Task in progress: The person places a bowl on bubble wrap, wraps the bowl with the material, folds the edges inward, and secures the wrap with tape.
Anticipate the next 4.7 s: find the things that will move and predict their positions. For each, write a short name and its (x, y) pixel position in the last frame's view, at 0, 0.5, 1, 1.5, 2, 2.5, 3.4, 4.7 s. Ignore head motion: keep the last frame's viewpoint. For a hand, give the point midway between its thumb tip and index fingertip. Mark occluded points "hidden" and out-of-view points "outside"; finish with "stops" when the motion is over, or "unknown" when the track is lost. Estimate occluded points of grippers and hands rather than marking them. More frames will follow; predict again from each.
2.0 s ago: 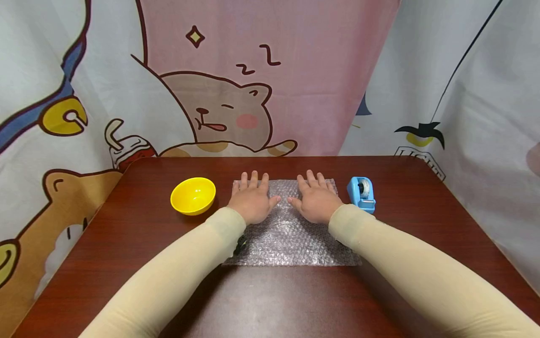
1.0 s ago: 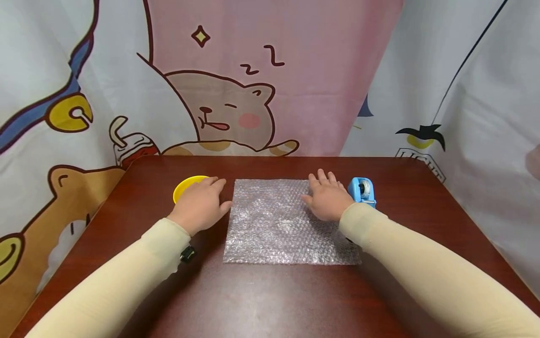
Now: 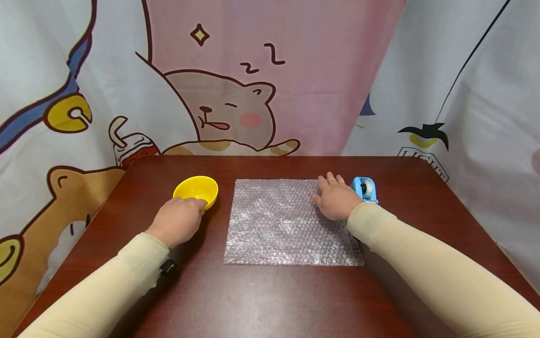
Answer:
yellow bowl: (196, 193) (197, 192) (211, 190) (245, 192) (277, 200) (290, 208) stops
bubble wrap sheet: (290, 222) (290, 222) (290, 222) (290, 222) (290, 222) (290, 222) (290, 222) (297, 233)
left hand: (208, 215) (207, 215) (220, 215) (249, 217) (278, 223) (289, 232) (293, 233) (294, 233)

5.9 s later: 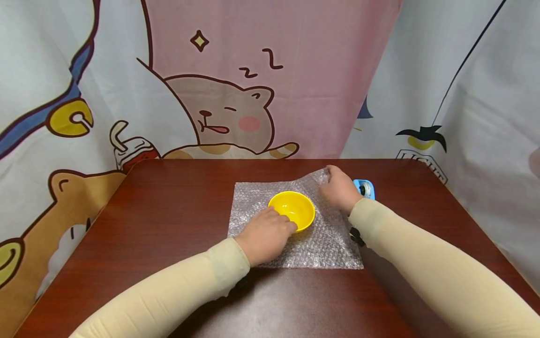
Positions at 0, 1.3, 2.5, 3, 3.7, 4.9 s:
bubble wrap sheet: (294, 236) (291, 238) (288, 240) (285, 238) stops
left hand: (294, 234) (295, 232) (294, 231) (274, 201) (249, 193) (247, 193)
right hand: (330, 177) (301, 199) (295, 208) stops

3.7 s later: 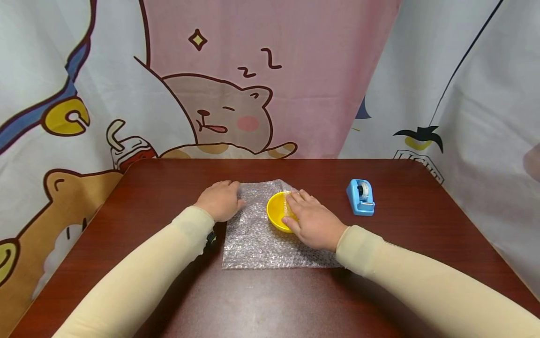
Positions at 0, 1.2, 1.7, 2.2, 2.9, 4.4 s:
left hand: (247, 193) (245, 193) (249, 189) (253, 188) (254, 185) (268, 190)

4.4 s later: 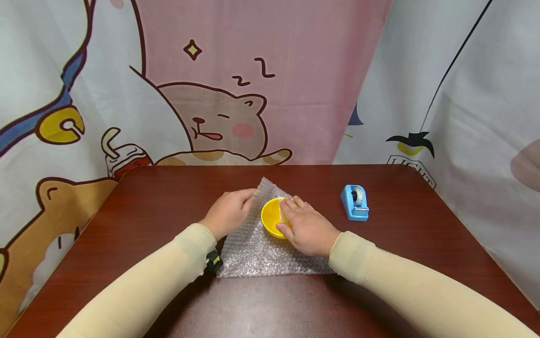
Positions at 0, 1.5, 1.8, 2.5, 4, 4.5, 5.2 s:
left hand: (263, 195) (284, 211) (285, 216) (282, 216) (290, 216) stops
right hand: (285, 215) (289, 214) (290, 215) (291, 217) (289, 221) (290, 223) (306, 241)

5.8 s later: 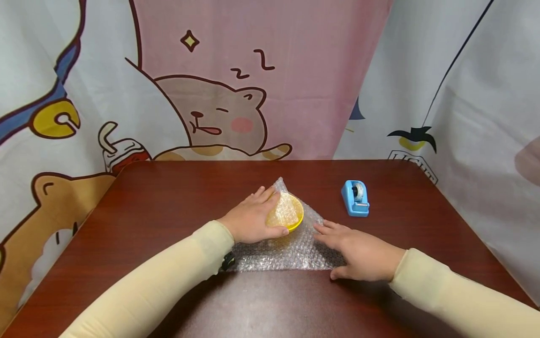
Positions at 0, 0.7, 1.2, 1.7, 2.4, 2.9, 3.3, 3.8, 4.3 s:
right hand: (327, 257) (333, 263) (331, 258) (329, 251) (328, 248) (335, 242) (335, 232) (331, 223) (318, 212)

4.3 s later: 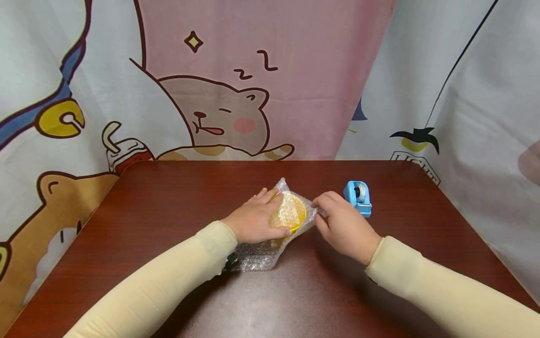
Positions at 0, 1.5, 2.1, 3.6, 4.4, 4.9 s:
left hand: (292, 211) (286, 211) (286, 211) (287, 210) (286, 212) (272, 213)
right hand: (320, 212) (293, 207) (290, 207) (285, 207) (284, 208) unknown

